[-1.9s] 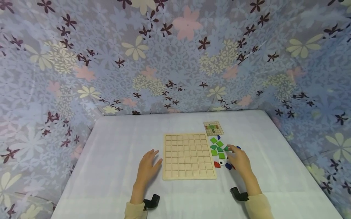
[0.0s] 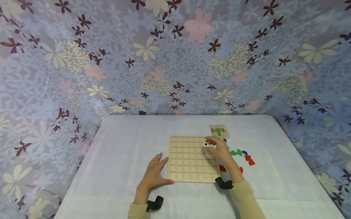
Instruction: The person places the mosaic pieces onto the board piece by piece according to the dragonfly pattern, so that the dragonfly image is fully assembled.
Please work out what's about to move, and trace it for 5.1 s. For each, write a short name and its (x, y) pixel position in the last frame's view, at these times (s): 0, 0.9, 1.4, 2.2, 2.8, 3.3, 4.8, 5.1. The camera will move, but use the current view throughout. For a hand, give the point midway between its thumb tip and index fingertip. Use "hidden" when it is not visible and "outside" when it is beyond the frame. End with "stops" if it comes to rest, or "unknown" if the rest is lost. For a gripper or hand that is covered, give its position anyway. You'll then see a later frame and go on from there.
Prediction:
white eye tile: (206, 144) (185, 142) stops
white eye tile: (227, 167) (227, 167) (227, 167) (227, 167) (227, 167) (227, 167) (222, 155) (210, 147)
right hand: (209, 142) (187, 140) (187, 141) (191, 140) (213, 143) (226, 152) (224, 153) (213, 144)

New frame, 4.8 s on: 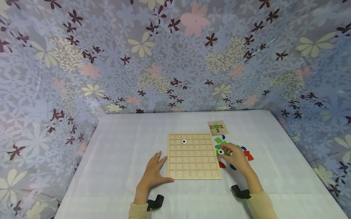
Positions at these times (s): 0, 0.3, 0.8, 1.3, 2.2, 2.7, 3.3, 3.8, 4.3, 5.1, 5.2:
white eye tile: (221, 152) (209, 144) (194, 139) (188, 139) stops
right hand: (223, 149) (212, 141) (198, 137) (191, 137) (191, 139) (191, 139) (197, 138) (217, 133) (230, 132) (234, 138) (233, 139)

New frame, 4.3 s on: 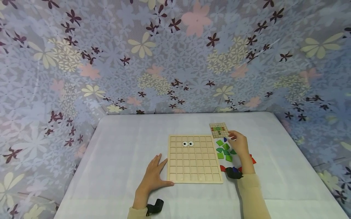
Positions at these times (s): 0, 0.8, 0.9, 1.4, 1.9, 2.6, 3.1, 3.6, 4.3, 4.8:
green quarter-circle tile: (219, 150) (219, 150) (219, 150) (220, 148) (219, 148) (212, 143) (194, 144) (186, 147) stops
right hand: (232, 135) (236, 140) (235, 141) (222, 145) (223, 144) (217, 140) (199, 141) (190, 144) stops

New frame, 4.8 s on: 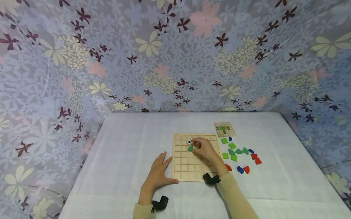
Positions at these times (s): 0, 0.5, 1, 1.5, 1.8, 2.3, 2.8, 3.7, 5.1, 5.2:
green quarter-circle tile: (231, 151) (231, 151) (231, 151) (231, 151) (231, 151) (231, 151) (230, 149) (208, 143) (195, 149) (195, 149)
right hand: (195, 145) (205, 142) (220, 142) (232, 145) (233, 147) (232, 148) (230, 145) (209, 140) (196, 147) (196, 147)

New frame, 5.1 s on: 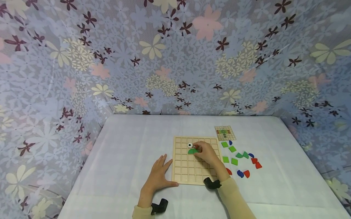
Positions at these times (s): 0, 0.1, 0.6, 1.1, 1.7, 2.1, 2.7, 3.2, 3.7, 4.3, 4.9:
right hand: (197, 149) (197, 149) (197, 150) (195, 151) (196, 150) (201, 148) (234, 150) (248, 153) (245, 153) stops

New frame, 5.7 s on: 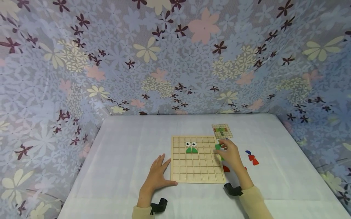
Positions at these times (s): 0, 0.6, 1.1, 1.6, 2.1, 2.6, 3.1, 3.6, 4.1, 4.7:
green quarter-circle tile: (218, 147) (202, 150) (197, 153) (196, 156) stops
right hand: (220, 145) (205, 148) (199, 152) (198, 154) (199, 154) (199, 154) (200, 152) (226, 146) (237, 151) (234, 150)

